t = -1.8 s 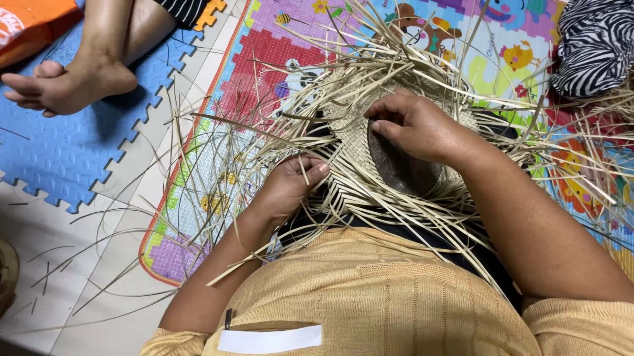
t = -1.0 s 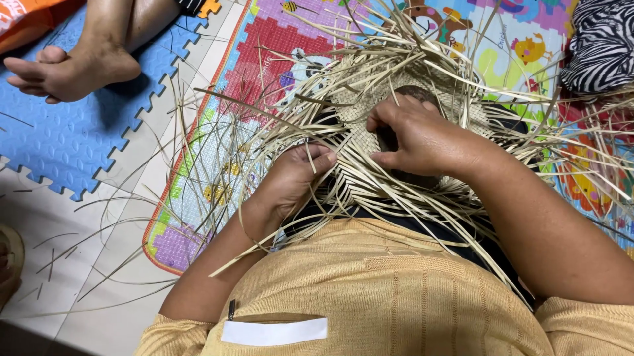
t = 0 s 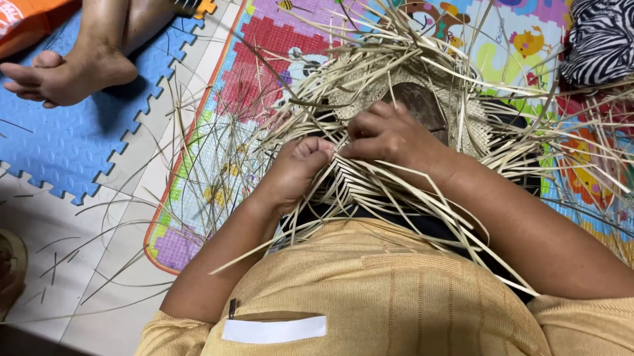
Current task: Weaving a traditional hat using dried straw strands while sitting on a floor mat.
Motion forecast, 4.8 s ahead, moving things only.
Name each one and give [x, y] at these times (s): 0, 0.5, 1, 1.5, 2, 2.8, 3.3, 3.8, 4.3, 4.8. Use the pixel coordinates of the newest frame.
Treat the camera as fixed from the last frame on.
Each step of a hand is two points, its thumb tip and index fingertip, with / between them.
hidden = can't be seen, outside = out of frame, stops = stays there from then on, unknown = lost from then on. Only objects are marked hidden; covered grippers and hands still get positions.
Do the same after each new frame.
left hand: [336, 154]/[343, 150] [333, 153]/[333, 157] [334, 140]/[342, 150] [341, 141]/[345, 146] [346, 138]/[344, 139] [346, 131]/[349, 144] [354, 125]/[357, 140] [345, 137]/[349, 146] [346, 136]/[349, 139] [353, 127]/[352, 135]
right hand: [353, 174]/[343, 157] [326, 155]/[327, 135] [339, 145]/[329, 134] [358, 156]/[345, 145] [343, 136]/[340, 128] [363, 144]/[350, 143] [354, 136]/[346, 129] [346, 127]/[343, 118] [349, 126]/[346, 122] [359, 125]/[356, 121]

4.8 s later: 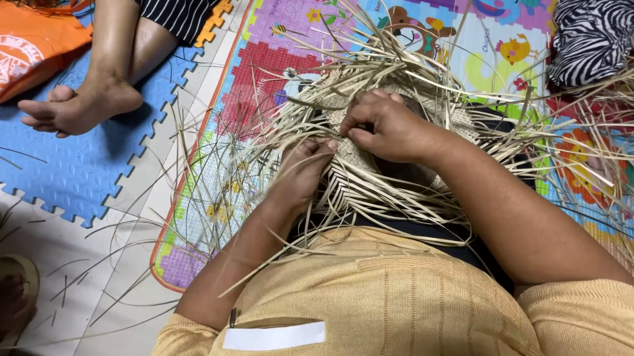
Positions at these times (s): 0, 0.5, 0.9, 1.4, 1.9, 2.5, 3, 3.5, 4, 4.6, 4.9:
left hand: [343, 138]/[343, 145] [336, 144]/[343, 149] [333, 145]/[340, 152] [337, 144]/[336, 155] [344, 142]/[343, 145] [343, 149]/[342, 152] [337, 152]/[338, 152] [350, 144]/[350, 152] [331, 132]/[345, 144] [351, 141]/[351, 135] [342, 142]/[345, 150]
right hand: [350, 136]/[347, 132] [337, 142]/[337, 136] [350, 150]/[348, 148] [325, 108]/[314, 103] [358, 135]/[348, 128] [353, 142]/[344, 139] [353, 158]/[340, 154] [344, 206]/[318, 200] [397, 218]/[378, 225] [434, 151]/[436, 162] [422, 136]/[418, 138]

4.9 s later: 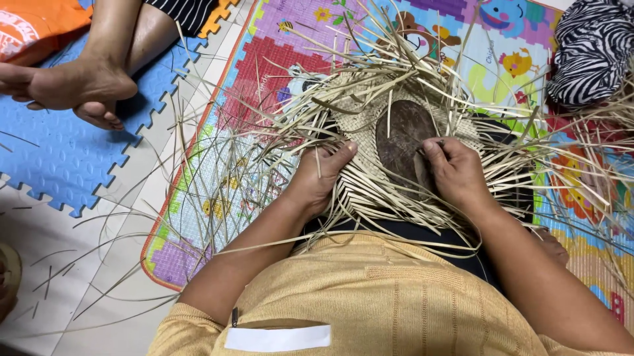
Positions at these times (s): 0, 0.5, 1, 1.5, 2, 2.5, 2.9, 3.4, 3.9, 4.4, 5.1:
partly woven straw hat on wooden mold: [404, 141] [398, 138] [397, 139] [392, 138] [392, 136] [397, 137] [396, 137] [395, 136] [398, 136] [398, 139] [393, 134]
left hand: [348, 144]/[349, 152] [372, 157]/[363, 183] [362, 154]/[358, 172] [358, 148]/[353, 161] [353, 159]/[356, 159] [357, 149]/[353, 159] [360, 144]/[353, 155] [353, 157]/[355, 160] [353, 157]/[355, 159] [356, 159]/[357, 152] [357, 155]/[355, 148]
right hand: [426, 142]/[422, 144] [436, 131]/[421, 138] [410, 145]/[397, 132] [369, 122]/[369, 109] [357, 112]/[369, 117] [369, 127]/[370, 110] [370, 132]/[367, 119] [363, 131]/[366, 121] [363, 101]/[368, 108] [332, 114]/[310, 115] [382, 150]/[370, 146]

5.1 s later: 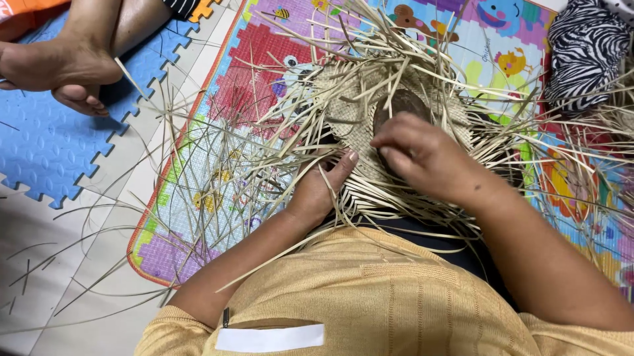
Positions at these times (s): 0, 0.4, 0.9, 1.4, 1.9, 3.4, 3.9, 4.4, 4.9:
left hand: [357, 152]/[354, 145] [338, 147]/[347, 167] [332, 133]/[334, 141] [349, 153]/[350, 160] [349, 154]/[352, 159] [346, 146]/[348, 154] [309, 200]/[310, 209] [243, 205]/[229, 200] [231, 192]/[233, 195]
right hand: [384, 147]/[372, 143] [377, 178]/[374, 165] [377, 174]/[374, 165] [378, 175]/[373, 166] [378, 176]/[372, 165] [465, 206]/[453, 199] [533, 203]/[529, 201] [529, 262]/[544, 258] [528, 260]/[544, 257]

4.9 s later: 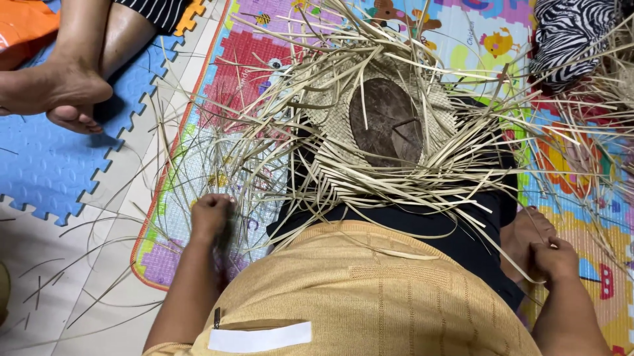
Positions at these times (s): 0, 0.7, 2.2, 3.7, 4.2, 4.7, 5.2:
single dried straw strand: [228, 184] [205, 162] [189, 131] [411, 122] [394, 100] [328, 154] [316, 165]
left hand: [228, 198]/[229, 200] [196, 171]/[199, 175] [155, 177]/[152, 175] [308, 189]/[302, 198] [302, 169]/[306, 171] [301, 175]/[305, 174] [280, 205]/[283, 210]
right hand: [534, 243]/[551, 238] [548, 206]/[564, 187] [488, 152]/[486, 138] [548, 44]/[537, 50] outside [353, 142]/[351, 144] [349, 126]/[346, 124]

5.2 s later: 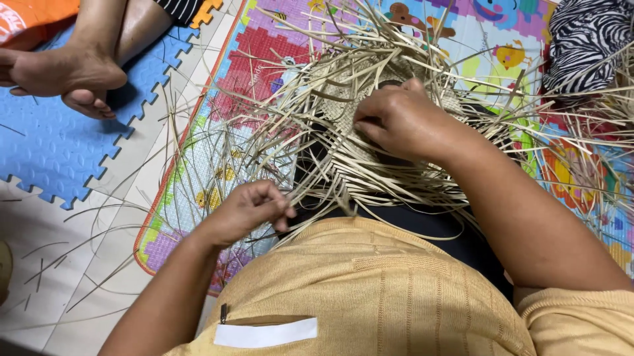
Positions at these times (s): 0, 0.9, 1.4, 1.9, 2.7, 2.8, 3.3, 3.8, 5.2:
single dried straw strand: [322, 163] [324, 149] [335, 145] [338, 140] hidden hidden hidden hidden hidden
left hand: [284, 201]/[287, 205] [238, 180]/[239, 178] [321, 152]/[316, 161] [336, 148]/[332, 155] [336, 144]/[330, 145] [335, 144]/[332, 144] [334, 146]/[335, 146] [337, 140]/[336, 140] [336, 146]/[341, 144]
right hand: [358, 126]/[355, 125] [350, 135]/[352, 132] [350, 136]/[356, 136] [353, 138]/[347, 128] [360, 128]/[365, 119] [358, 147]/[360, 134] [349, 153]/[349, 127] [339, 147]/[332, 138] [334, 135]/[326, 127]

